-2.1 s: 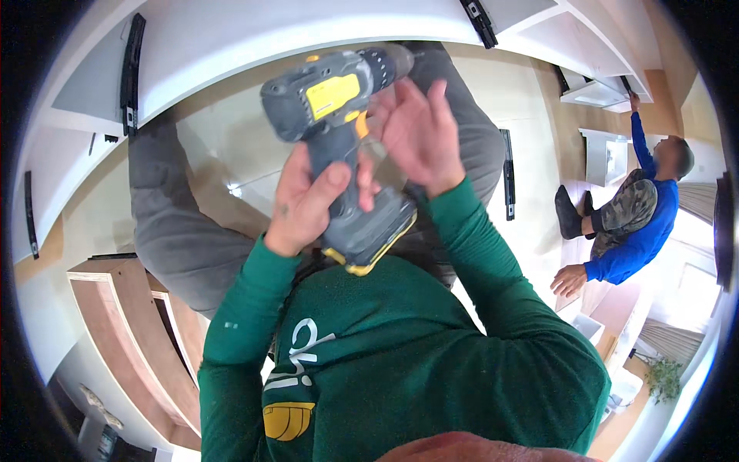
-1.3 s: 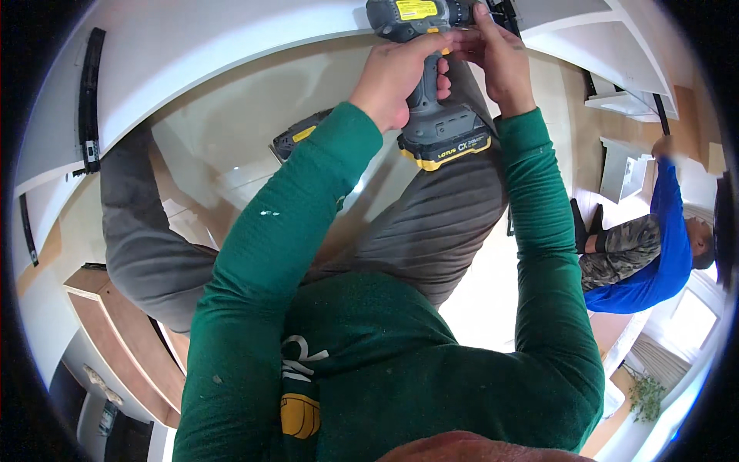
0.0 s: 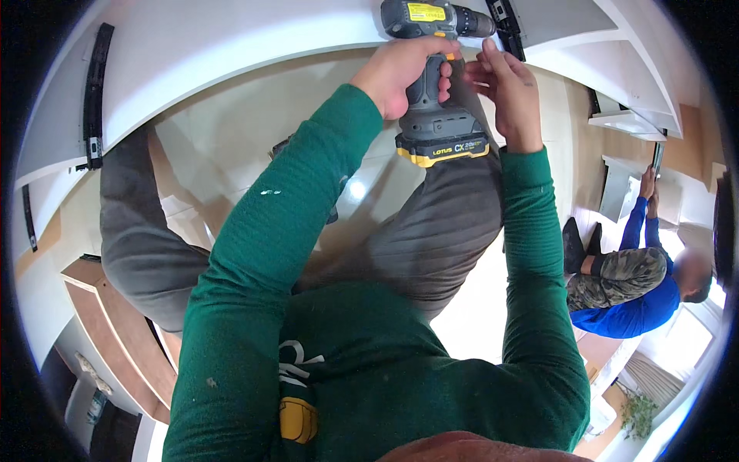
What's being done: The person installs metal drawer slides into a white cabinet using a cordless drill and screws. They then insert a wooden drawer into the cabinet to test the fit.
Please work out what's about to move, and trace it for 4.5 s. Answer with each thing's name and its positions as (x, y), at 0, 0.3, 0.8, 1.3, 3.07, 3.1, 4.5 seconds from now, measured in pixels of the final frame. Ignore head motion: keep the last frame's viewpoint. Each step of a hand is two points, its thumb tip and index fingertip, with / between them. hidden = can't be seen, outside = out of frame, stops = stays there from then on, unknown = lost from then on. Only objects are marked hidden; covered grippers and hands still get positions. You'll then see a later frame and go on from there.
right hand: (487, 45)/(477, 57) (515, 83)/(503, 92) (498, 89)/(483, 96) (497, 91)/(481, 97) (505, 89)/(483, 94) (505, 89)/(483, 95) (530, 45)/(511, 5)

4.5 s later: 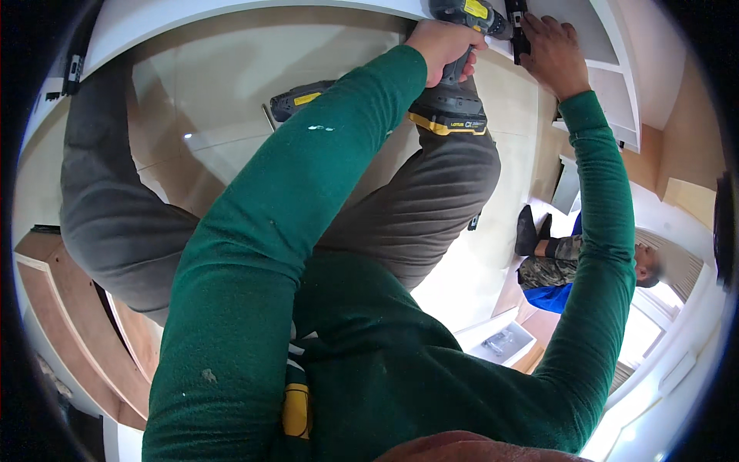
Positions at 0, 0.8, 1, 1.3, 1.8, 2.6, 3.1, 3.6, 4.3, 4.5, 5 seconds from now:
large grey cordless drill with yellow-black battery: (455, 64) (218, 143) (210, 123) (214, 107) (204, 100) (189, 88) (180, 82) stops
compact grey cordless driver with yellow trigger: (300, 102) (300, 102) (300, 102) (300, 102) (300, 102) (300, 102) (300, 102) (312, 108) (292, 114) (303, 115) (317, 113)
left hand: (483, 47)/(477, 51) (229, 110)/(238, 108) (214, 91)/(220, 90) (217, 80)/(223, 79) (205, 72)/(211, 73) (190, 60)/(189, 73) (287, 81)/(256, 78) (332, 134)/(302, 136) (295, 117)/(314, 127) (294, 112)/(322, 135) (314, 107)/(335, 133)
right hand: (532, 55)/(525, 20) (515, 37)/(519, 3) outside outside (505, 0)/outside outside (360, 87)/(353, 83) (441, 79)/(439, 77) (447, 66)/(434, 55) (459, 60)/(445, 48) (453, 64)/(442, 51)

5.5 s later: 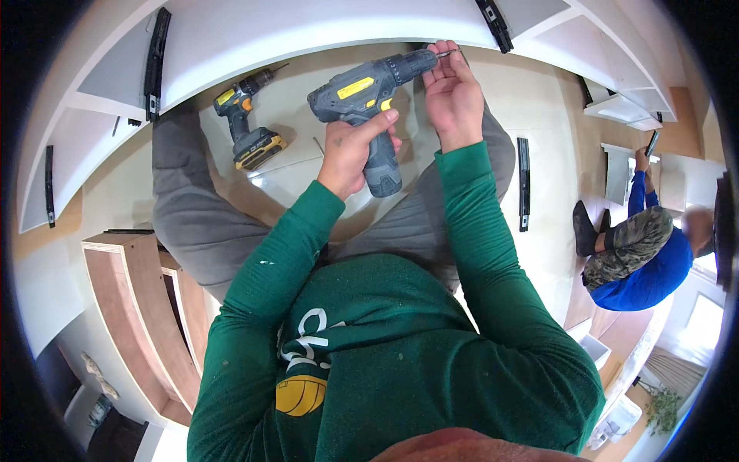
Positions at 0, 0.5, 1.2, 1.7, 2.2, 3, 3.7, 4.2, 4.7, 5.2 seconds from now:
compact grey cordless driver with yellow trigger: (367, 102) (384, 80) (435, 50) (439, 61) (445, 70) (445, 72) (445, 73) (439, 70) (436, 64) (429, 53)
left hand: (392, 112)/(390, 115) (390, 69)/(401, 93) (446, 37)/(452, 52) (445, 31)/(450, 49) (449, 30)/(453, 49) unknown
right hand: (459, 53)/(448, 43) (477, 44)/(463, 32) (479, 38)/(469, 40) (478, 31)/(470, 38) (480, 31)/(473, 38) (479, 31)/(472, 37) (481, 33)/(474, 38) (478, 32)/(472, 36) (484, 36)/(475, 39) (474, 45)/(458, 47)

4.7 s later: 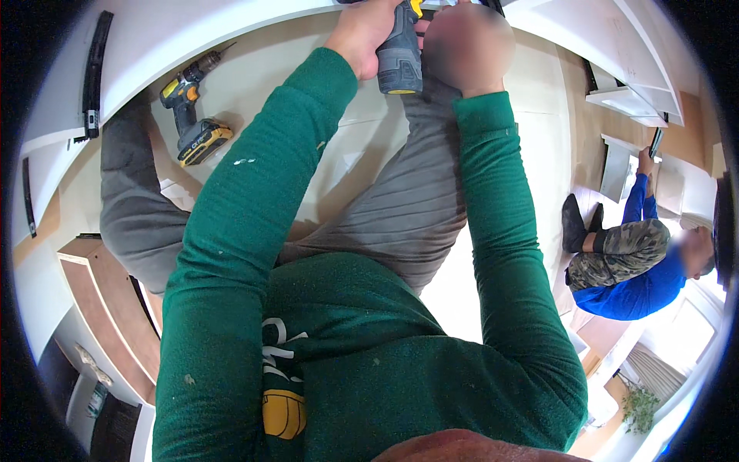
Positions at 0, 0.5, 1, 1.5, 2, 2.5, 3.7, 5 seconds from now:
compact grey cordless driver with yellow trigger: (398, 35) (393, 20) (384, 3) (390, 34) (389, 41) stops
left hand: outside/(419, 9) outside/(421, 10) (402, 1)/(403, 4) (411, 5)/(416, 13) (412, 3)/(417, 10) (413, 2)/(417, 10) (414, 0)/(418, 9) outside/(423, 6)
right hand: (466, 1)/(454, 4) (449, 11)/(429, 14) (444, 52)/(441, 52) (472, 52)/(461, 51) (475, 51)/(463, 49) (478, 53)/(464, 50) stops

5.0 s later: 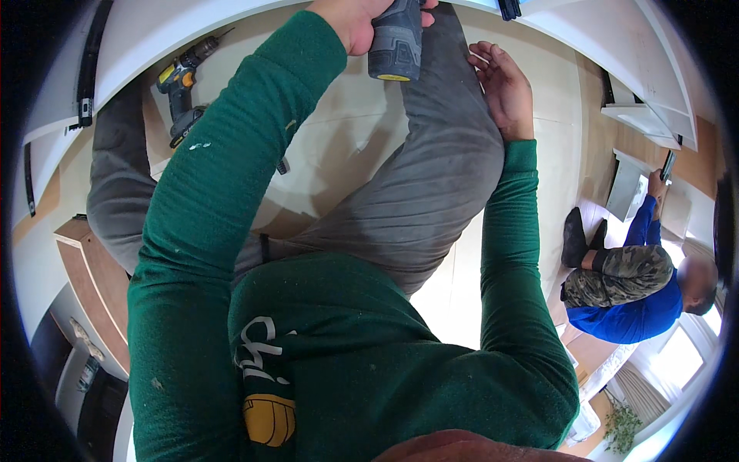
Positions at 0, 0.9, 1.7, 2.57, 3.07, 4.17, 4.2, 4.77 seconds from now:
compact grey cordless driver with yellow trigger: (396, 35) (400, 30) outside (239, 27) (132, 124) (102, 176) (102, 178) (97, 183)
left hand: outside outside outside (217, 14)/(278, 8) (114, 119)/(161, 83) (81, 180)/(131, 132) (81, 181)/(130, 134) (73, 191)/(116, 156)
right hand: (496, 49)/(478, 44) (495, 51)/(479, 46) (485, 47)/(473, 43) (388, 61)/(379, 59) (196, 160)/(194, 138) (180, 235)/(171, 185) (179, 237)/(171, 184) (168, 243)/(168, 190)

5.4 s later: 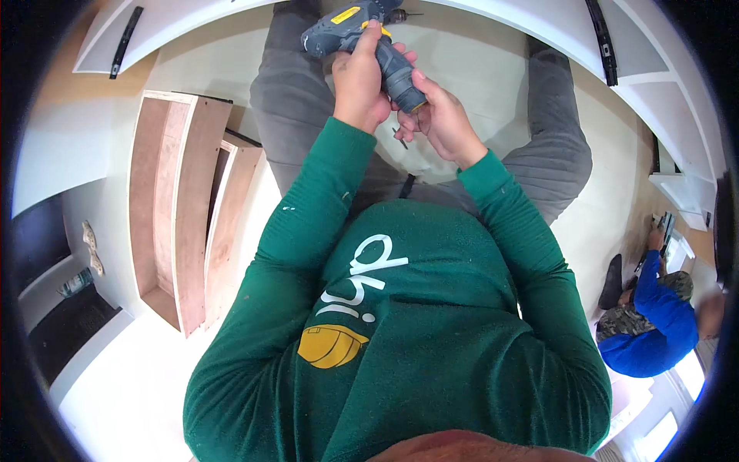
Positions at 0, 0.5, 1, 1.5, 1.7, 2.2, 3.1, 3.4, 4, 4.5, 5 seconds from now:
compact grey cordless driver with yellow trigger: (367, 39) (368, 35) (352, 25) (255, 45) (275, 43) (395, 56) (431, 43) (427, 42) (529, 60) stops
small black driver battery pack: hidden hidden hidden (490, 122) (573, 162) (622, 263) (631, 258) (632, 250) (631, 246) (630, 242) (636, 237)
left hand: (373, 25)/(383, 37) (366, 20)/(389, 30) (351, 5)/(371, 16) (264, 40)/(282, 47) (275, 41)/(290, 53) (398, 58)/(397, 65) (437, 39)/(430, 54) (439, 44)/(424, 53) (636, 261)/(651, 238) (647, 309)/(658, 288) (598, 270)/(622, 251)
right hand: (419, 71)/(396, 102) (433, 71)/(402, 93) (383, 77)/(384, 97) (480, 139)/(485, 130) (566, 165)/(562, 155) (628, 256)/(622, 250) (629, 246)/(629, 252) (632, 242)/(632, 249) (635, 234)/(634, 240) (626, 232)/(626, 237) (633, 231)/(634, 239)

